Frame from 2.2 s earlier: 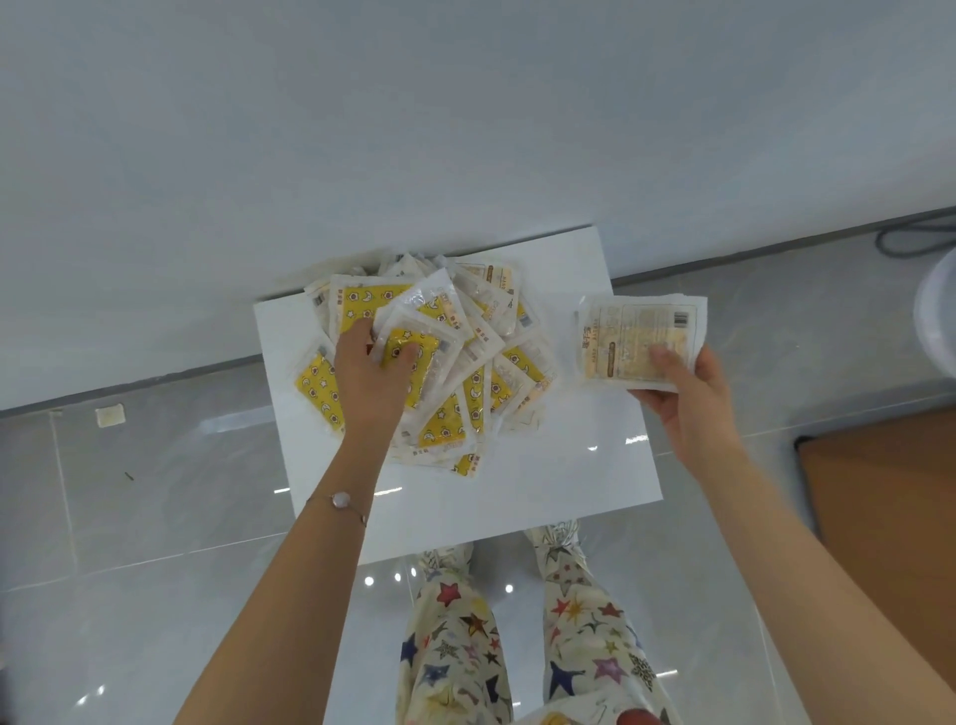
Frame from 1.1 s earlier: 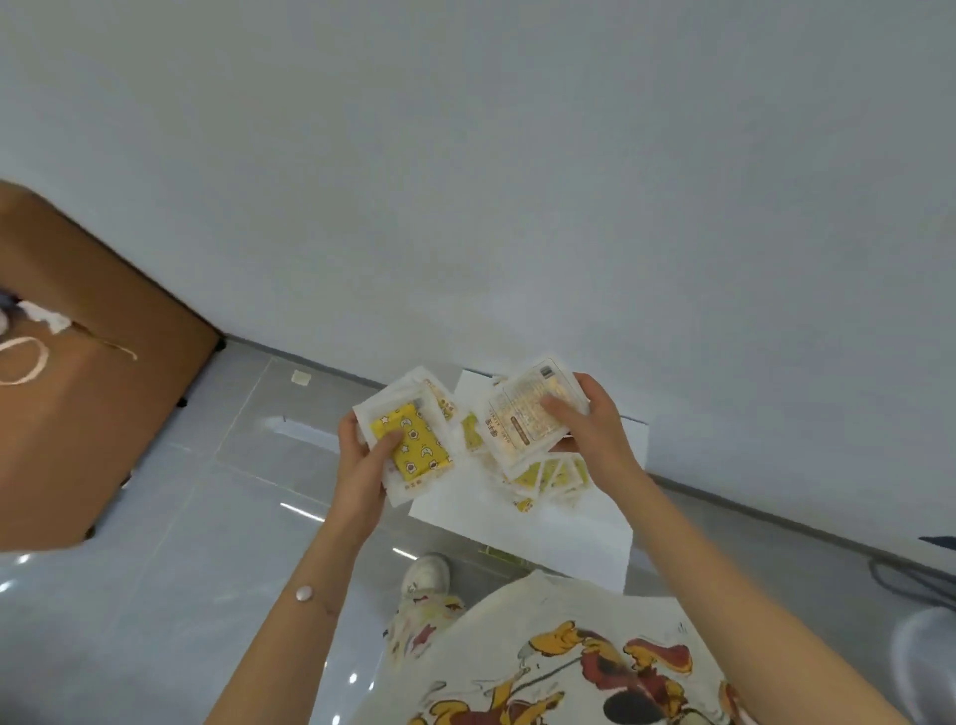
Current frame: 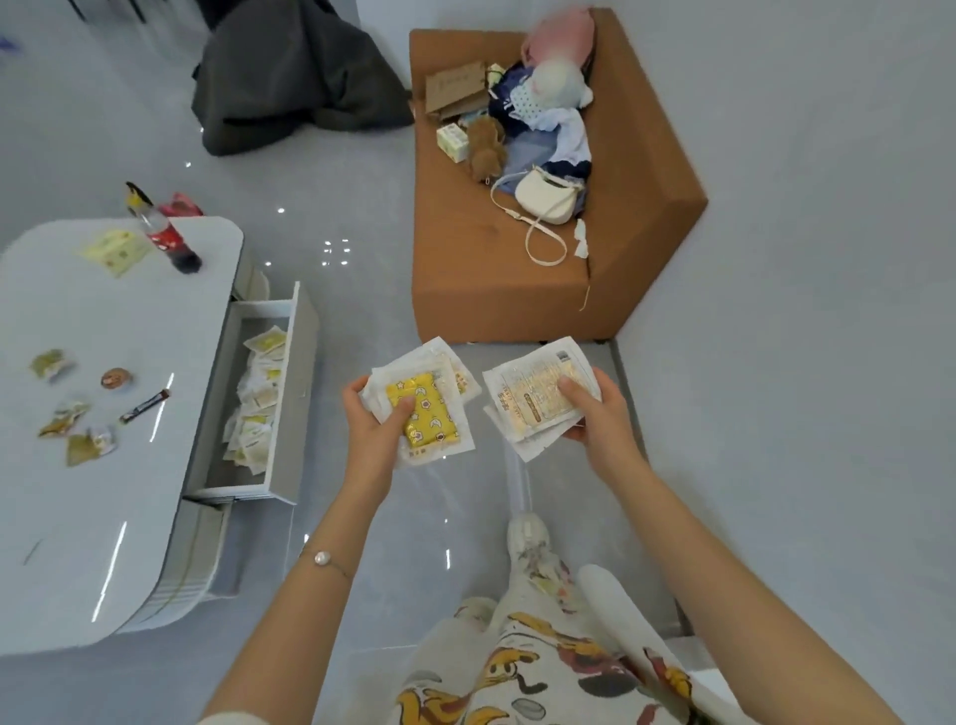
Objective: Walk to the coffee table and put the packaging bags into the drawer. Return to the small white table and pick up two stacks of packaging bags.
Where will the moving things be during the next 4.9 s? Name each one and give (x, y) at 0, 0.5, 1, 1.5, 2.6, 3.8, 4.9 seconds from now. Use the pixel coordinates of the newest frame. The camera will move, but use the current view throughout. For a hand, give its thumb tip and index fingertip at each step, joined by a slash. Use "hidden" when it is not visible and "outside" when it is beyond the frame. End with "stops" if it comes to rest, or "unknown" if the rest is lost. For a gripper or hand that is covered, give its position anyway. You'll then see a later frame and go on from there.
stack of yellow and white packets: (423, 404) (348, 316) (245, 306) (158, 306) (252, 435) (174, 294) hidden
stack of white printed packets: (539, 396) (447, 289) (321, 241) (223, 229) (262, 389) (185, 260) hidden
left hand: (411, 397)/(377, 377) (337, 312)/(300, 312) (230, 308)/(200, 325) (146, 314)/(126, 338) (252, 437)/(245, 453) (140, 350)/(84, 381) outside
right hand: (559, 380)/(561, 369) (451, 258)/(451, 255) (311, 210)/(311, 210) (205, 202)/(207, 203) (253, 372)/(255, 373) (117, 308)/(55, 325) outside

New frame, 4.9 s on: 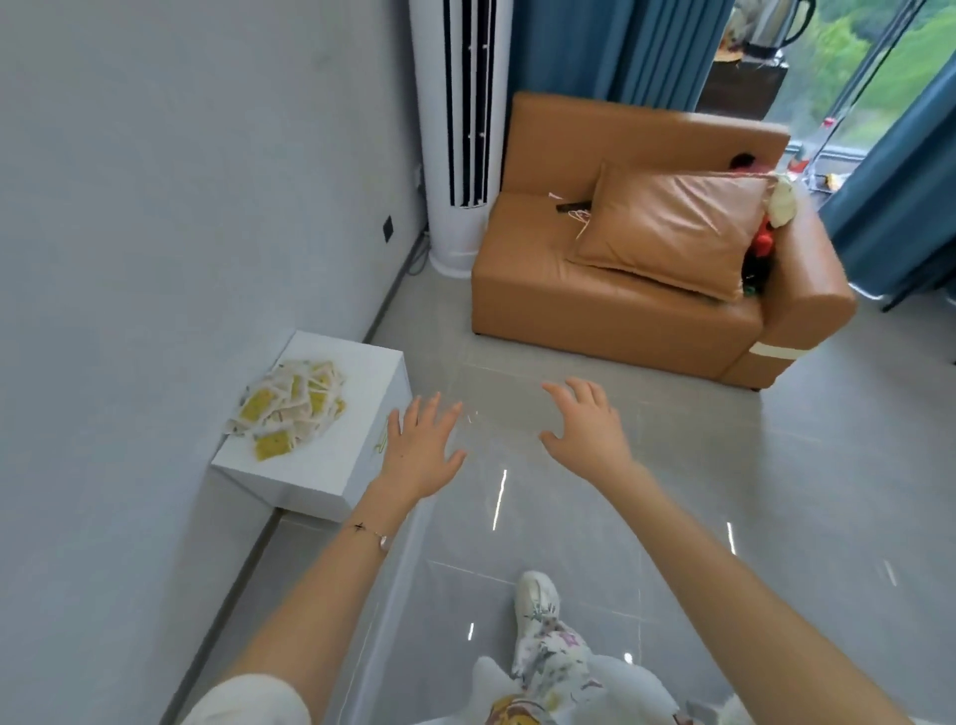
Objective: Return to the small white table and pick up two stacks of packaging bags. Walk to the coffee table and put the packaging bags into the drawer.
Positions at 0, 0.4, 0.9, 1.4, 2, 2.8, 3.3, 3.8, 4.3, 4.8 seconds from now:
stack of yellow and white packets: (257, 405) (257, 405) (257, 405) (257, 405) (251, 419) (242, 424) (225, 370) (265, 389) (340, 563) outside
stack of yellow and white packets: hidden hidden (329, 379) (329, 379) (335, 382) (343, 355) (279, 328) (263, 344) (255, 490) outside
left hand: (462, 445)/(456, 396) (407, 354)/(387, 323) (289, 376)/(283, 378) (260, 402)/(236, 416) (256, 419)/(241, 438) (249, 424)/(235, 438) (228, 370)/(206, 387) (267, 394)/(245, 422) (342, 570)/(339, 623) outside
right hand: (545, 429)/(551, 382) (459, 317)/(444, 284) (347, 317)/(329, 307) (313, 367)/(314, 351) (330, 365)/(332, 364) (333, 346)/(333, 338) (269, 308)/(263, 303) (252, 317)/(230, 315) (243, 468)/(204, 475) outside

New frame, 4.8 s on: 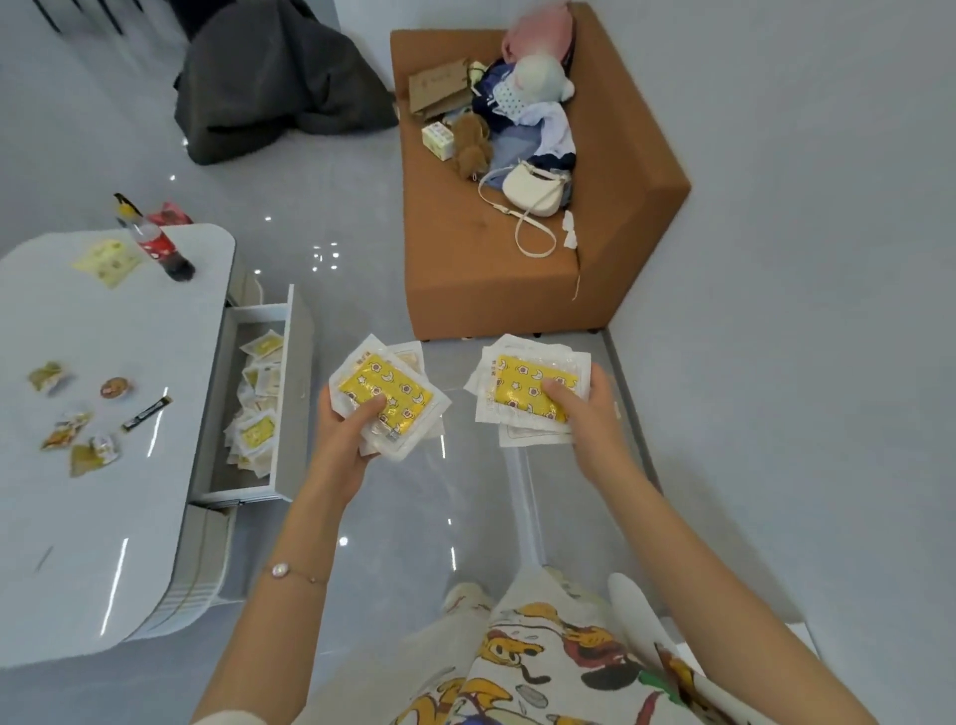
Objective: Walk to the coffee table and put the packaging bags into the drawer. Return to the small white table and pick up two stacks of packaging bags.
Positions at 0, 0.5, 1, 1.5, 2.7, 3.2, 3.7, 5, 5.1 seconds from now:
stack of yellow and white packets: (387, 395) (343, 327) (272, 339) (159, 360) (250, 454) (224, 418) (224, 418) hidden hidden
stack of yellow and white packets: (532, 389) (465, 288) (366, 235) (238, 218) (255, 401) (240, 389) (240, 389) hidden hidden
left hand: (386, 398)/(364, 371) (341, 331)/(313, 319) (270, 340)/(240, 353) (158, 364)/(137, 374) (249, 451)/(249, 470) (191, 397)/(171, 408) (4, 320)/outside (299, 705)/outside outside
right hand: (541, 382)/(558, 364) (466, 273)/(474, 256) (364, 222)/(363, 211) (222, 202)/(234, 205) (252, 396)/(248, 392) (204, 359)/(181, 362) (3, 263)/outside (190, 697)/outside outside

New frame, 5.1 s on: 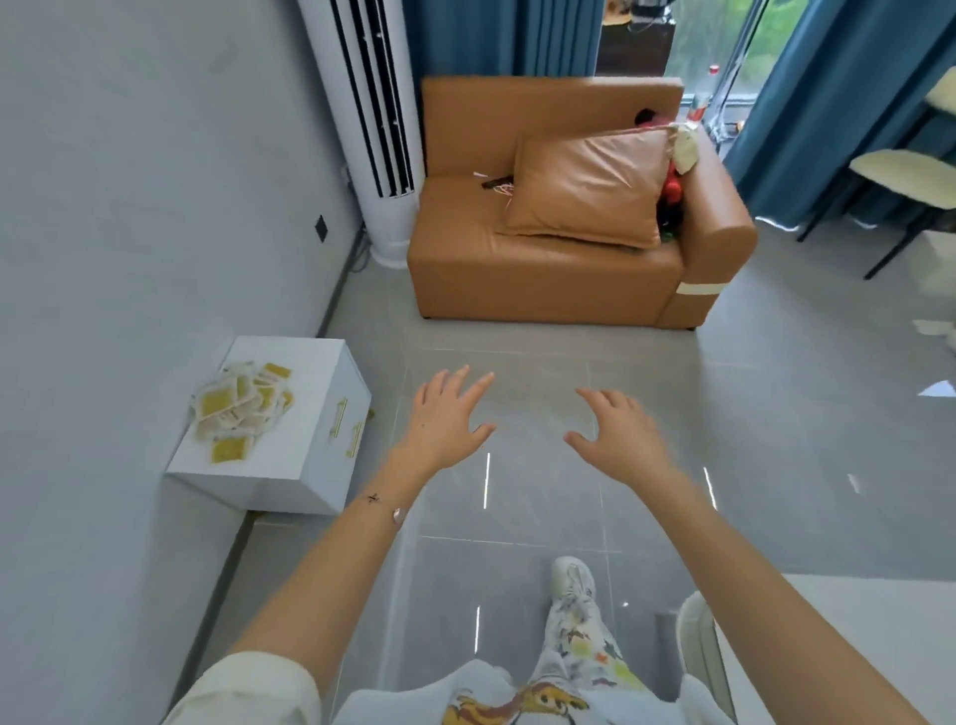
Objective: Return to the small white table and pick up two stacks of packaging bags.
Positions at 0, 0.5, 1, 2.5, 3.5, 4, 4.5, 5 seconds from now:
stack of yellow and white packets: (230, 448) (230, 448) (230, 448) (225, 451) (200, 408) (231, 395) (230, 388) (218, 393)
stack of yellow and white packets: (276, 371) (276, 371) (276, 371) (274, 374) (278, 364) (280, 351) (279, 350) (251, 353)
left hand: (493, 417)/(489, 367) (445, 360)/(419, 329) (325, 361)/(292, 345) (233, 448)/(219, 468) (197, 410)/(195, 414) (231, 392)/(219, 408) (235, 389)/(227, 395) (214, 395)/(196, 413)
right hand: (566, 428)/(580, 384) (518, 325)/(509, 293) (398, 300)/(378, 282) (267, 376)/(267, 360) (280, 352)/(282, 355) (284, 341)/(277, 341) (282, 341)/(277, 341) (250, 341)/(246, 343)

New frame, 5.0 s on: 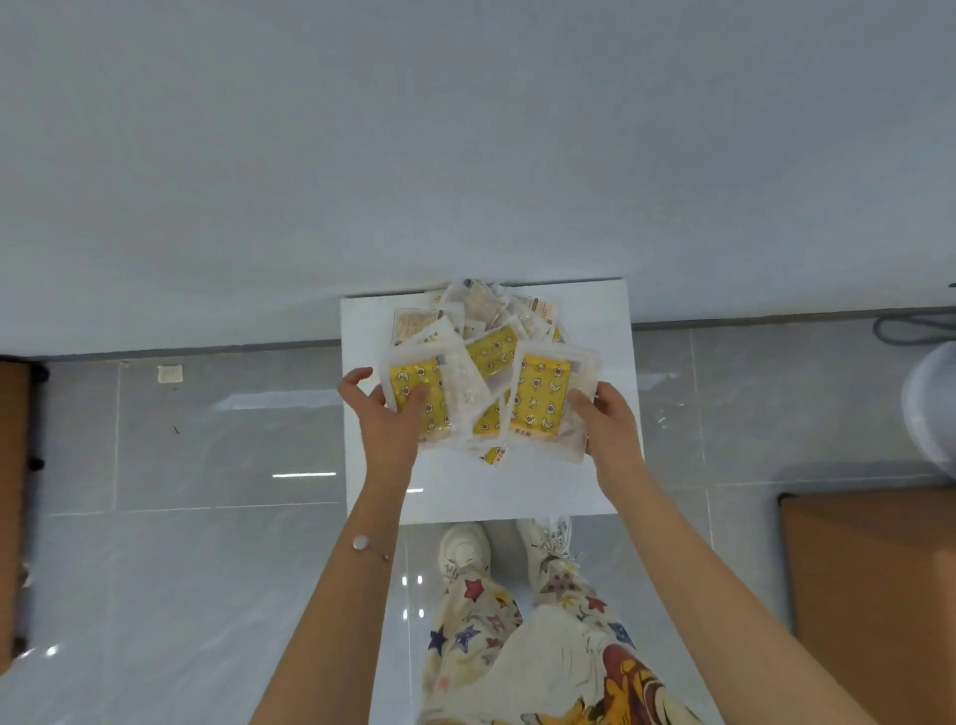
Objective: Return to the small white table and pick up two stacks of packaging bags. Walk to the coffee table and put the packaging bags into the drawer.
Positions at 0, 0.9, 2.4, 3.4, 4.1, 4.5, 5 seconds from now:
stack of yellow and white packets: (430, 389) outside outside outside outside stops
stack of yellow and white packets: (548, 398) outside outside outside outside stops
left hand: (422, 386)/(377, 373) outside outside outside outside outside unknown
right hand: (572, 394)/(566, 388) outside outside outside outside outside unknown

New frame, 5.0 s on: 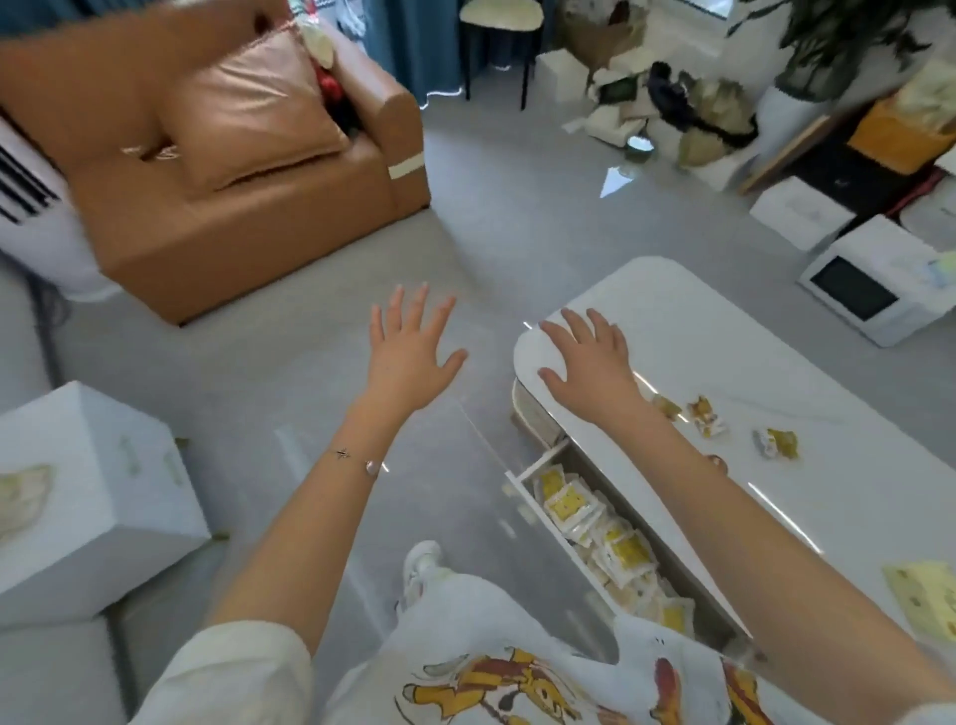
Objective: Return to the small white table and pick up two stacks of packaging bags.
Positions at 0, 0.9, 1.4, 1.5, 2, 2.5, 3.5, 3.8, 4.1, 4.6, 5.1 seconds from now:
left hand: (464, 346)/(447, 293) (73, 346)/(24, 322) outside outside outside outside outside outside outside outside outside
right hand: (543, 364)/(546, 318) (146, 294)/(127, 262) (15, 242)/outside outside outside outside outside outside outside outside outside

